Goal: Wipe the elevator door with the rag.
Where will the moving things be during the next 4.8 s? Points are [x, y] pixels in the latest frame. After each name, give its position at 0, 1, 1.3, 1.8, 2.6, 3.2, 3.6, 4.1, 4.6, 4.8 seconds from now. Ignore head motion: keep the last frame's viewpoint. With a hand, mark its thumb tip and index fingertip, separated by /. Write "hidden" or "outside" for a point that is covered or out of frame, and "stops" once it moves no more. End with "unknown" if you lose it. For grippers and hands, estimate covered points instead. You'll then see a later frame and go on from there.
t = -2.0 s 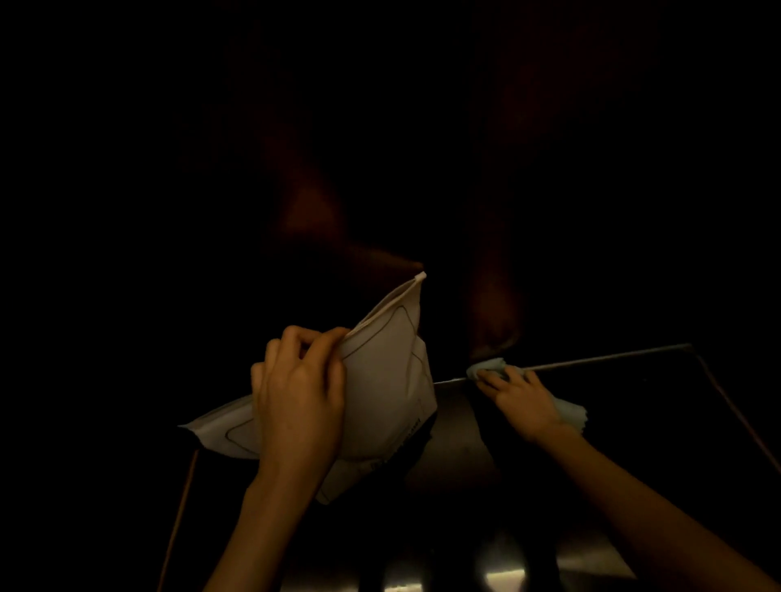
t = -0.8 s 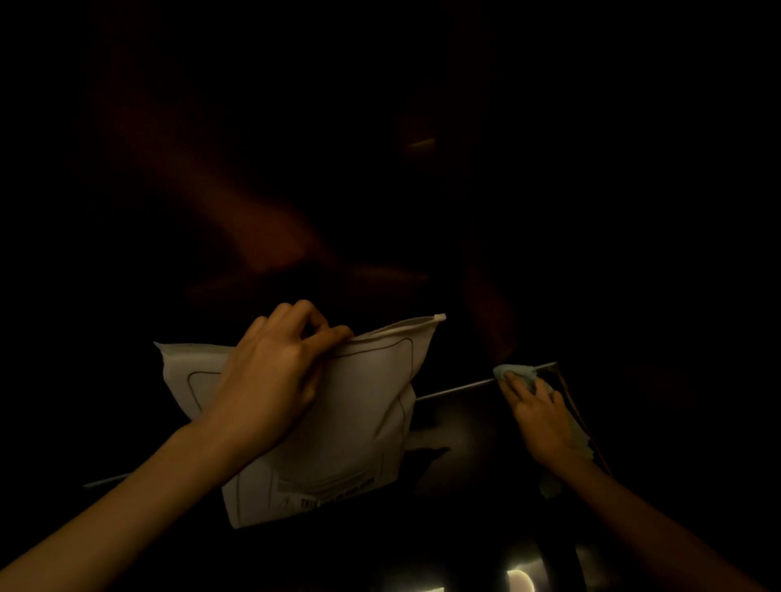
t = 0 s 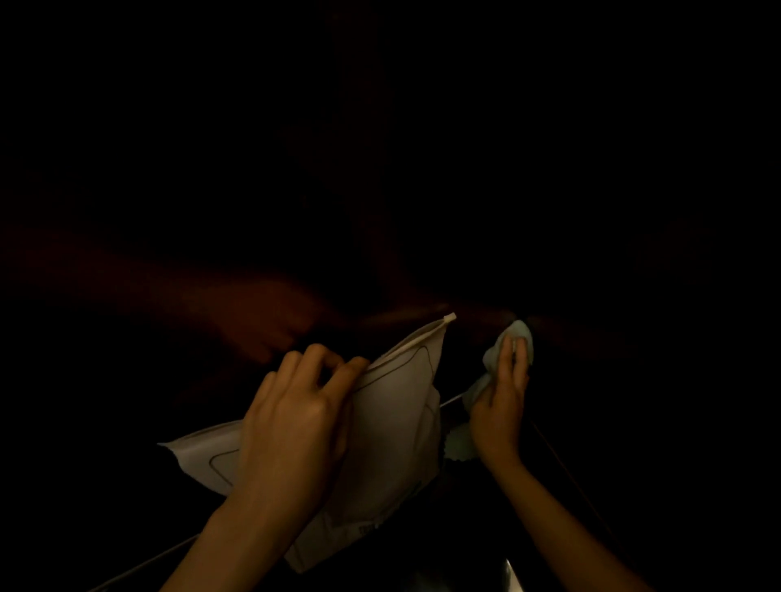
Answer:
white zipper bag: [354, 446] [360, 451] [351, 453] [339, 454] [328, 433] [254, 374] [141, 280] outside outside hidden
light blue rag: [488, 378] [519, 332] [530, 275] [542, 201] [533, 215] outside outside outside hidden hidden
left hand: [339, 394]/[354, 361] [349, 405]/[359, 367] [340, 389]/[348, 350] [328, 374]/[336, 337] [319, 356]/[321, 318] [225, 156]/[219, 67] outside unknown
right hand: [492, 388]/[512, 336] [517, 351]/[537, 288] [542, 283]/[583, 201] [556, 222]/[605, 103] [548, 228]/[597, 107] outside unknown

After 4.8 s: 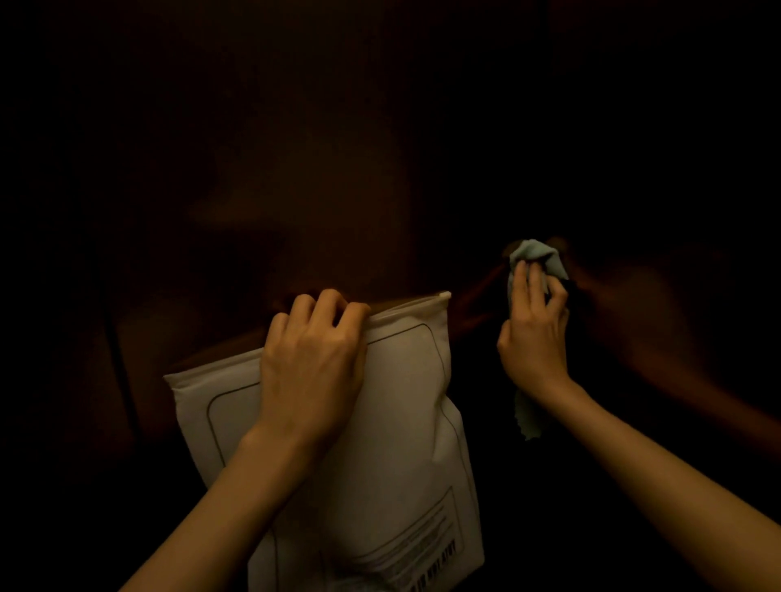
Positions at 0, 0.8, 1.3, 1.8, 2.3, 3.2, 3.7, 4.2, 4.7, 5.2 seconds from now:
white zipper bag: [348, 454] [335, 391] [336, 366] [308, 82] outside outside outside outside outside outside
light blue rag: [530, 315] [543, 161] [540, 205] [524, 85] [519, 54] [498, 118] [502, 70] outside outside outside
left hand: [350, 332]/[349, 316] [340, 262]/[334, 245] [342, 245]/[336, 229] outside outside outside outside outside outside outside
right hand: [515, 323]/[523, 267] [525, 147]/[532, 85] [522, 188]/[530, 125] [513, 80]/[519, 23] [518, 62]/[524, 16] [509, 101]/[535, 95] [519, 64]/[533, 35] outside outside outside

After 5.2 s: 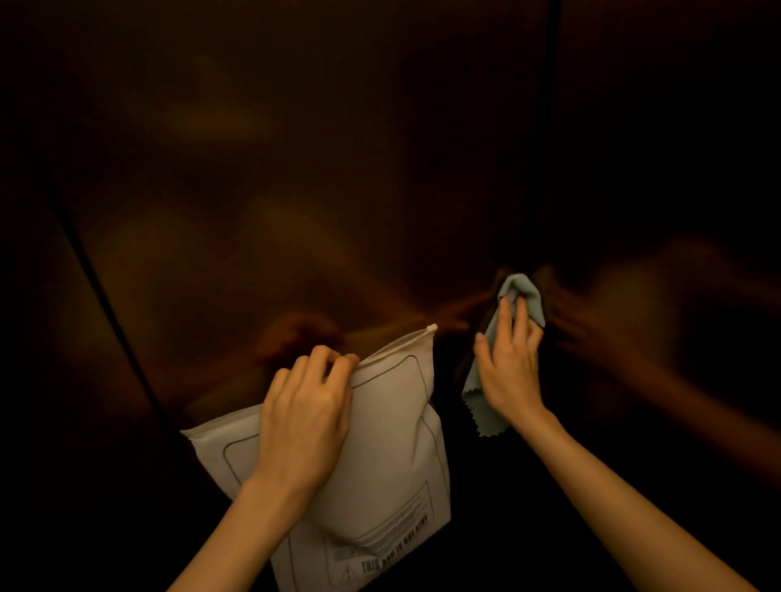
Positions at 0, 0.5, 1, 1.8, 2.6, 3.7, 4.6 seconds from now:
white zipper bag: [348, 464] [362, 399] [363, 336] [356, 269] [339, 177] outside [270, 297]
light blue rag: [494, 350] [508, 274] [521, 174] [539, 89] outside outside [521, 201]
left hand: [345, 375]/[346, 361] [354, 304]/[356, 295] [348, 223]/[350, 218] [346, 115]/[344, 103] [340, 12]/outside outside [285, 165]/[295, 155]
right hand: [480, 329]/[507, 292] [494, 236]/[512, 197] [510, 139]/[532, 80] [526, 68]/outside outside outside [517, 192]/[521, 133]

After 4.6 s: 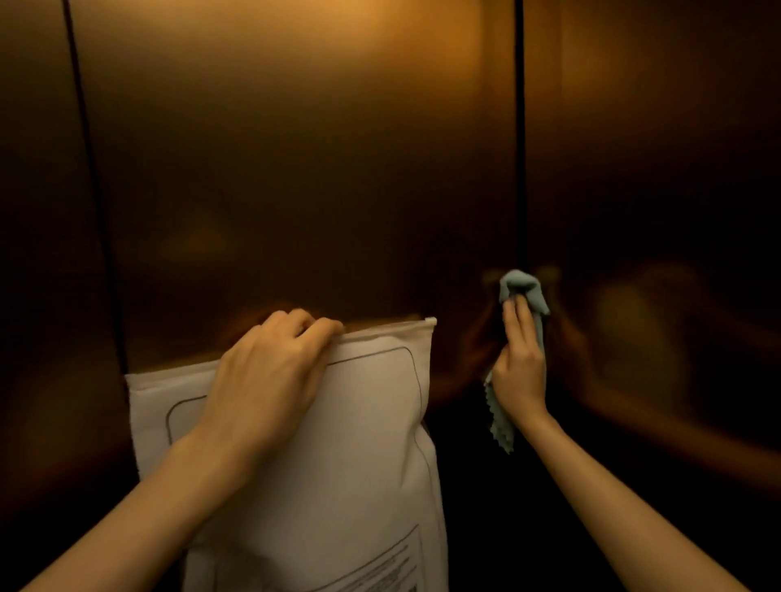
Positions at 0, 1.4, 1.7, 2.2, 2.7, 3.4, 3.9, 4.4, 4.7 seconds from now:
light blue rag: [515, 352] outside outside hidden outside outside outside outside outside
right hand: [510, 343]/[508, 298] outside outside unknown

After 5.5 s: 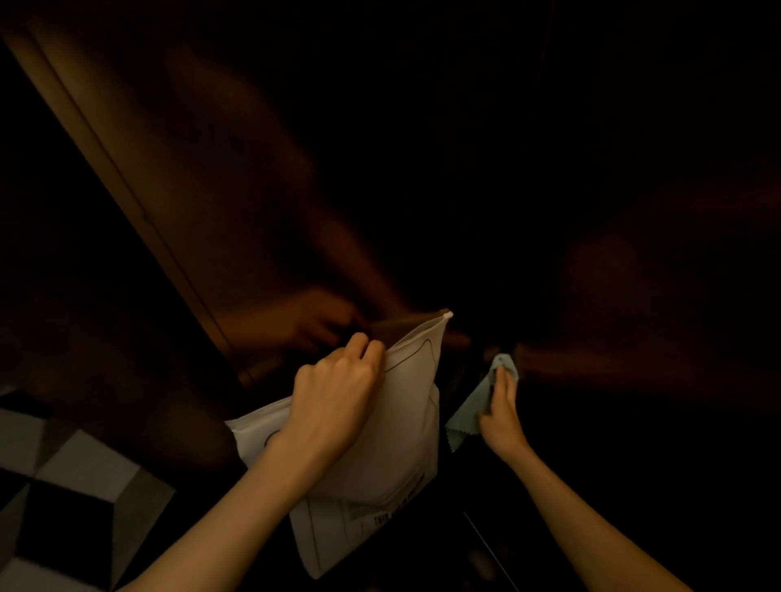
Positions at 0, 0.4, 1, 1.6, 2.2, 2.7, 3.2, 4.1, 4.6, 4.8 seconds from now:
white zipper bag: [356, 446] [358, 447] [369, 467] [390, 507] [393, 530] [395, 530] [397, 534] [400, 539] [397, 532] [398, 531]
light blue rag: [481, 400] [489, 350] [479, 388] [469, 443] [459, 490] [462, 465] [465, 475] [462, 483] [457, 516] [456, 523]
left hand: [362, 384]/[361, 374] [363, 390]/[363, 378] [379, 419]/[377, 411] [391, 461]/[395, 450] [395, 491]/[398, 490] [398, 483]/[396, 488] [408, 481]/[403, 484] [410, 491]/[399, 487] [409, 490]/[397, 479] [407, 488]/[396, 478]
right hand: [484, 409]/[499, 362] [498, 343]/[517, 303] [479, 397]/[498, 355] [482, 457]/[484, 416] [469, 501]/[475, 466] [472, 469]/[477, 441] [474, 466]/[482, 441] [467, 486]/[473, 461] [463, 521]/[462, 499] [460, 522]/[462, 501]

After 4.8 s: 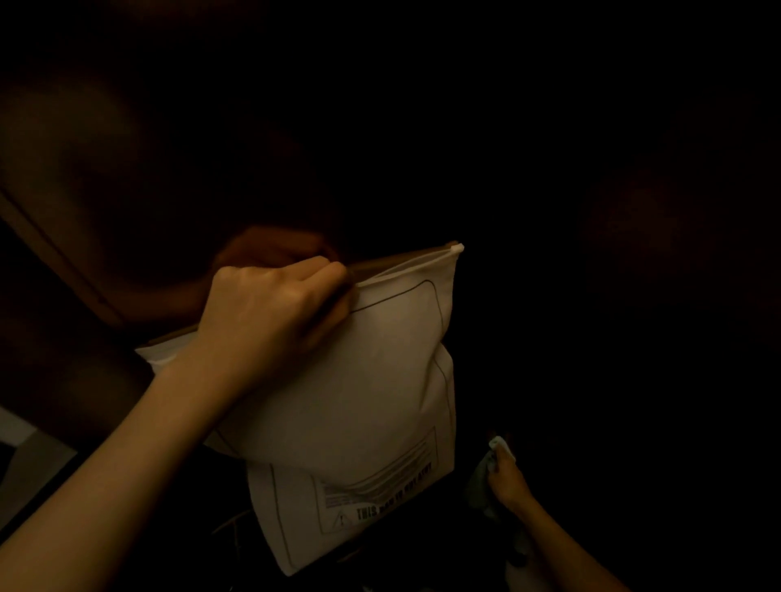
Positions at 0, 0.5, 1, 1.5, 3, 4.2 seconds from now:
white zipper bag: [330, 397] [322, 411] [316, 419] [329, 361] hidden hidden
light blue rag: [487, 474] [494, 419] [510, 230] [512, 193] hidden hidden
left hand: [351, 282]/[334, 284] [350, 290]/[333, 297] [350, 292]/[332, 305] [373, 215]/[367, 219] unknown
right hand: [494, 471]/[497, 439] [510, 399]/[512, 359] [537, 194]/[547, 127] [518, 171]/[536, 91] unknown

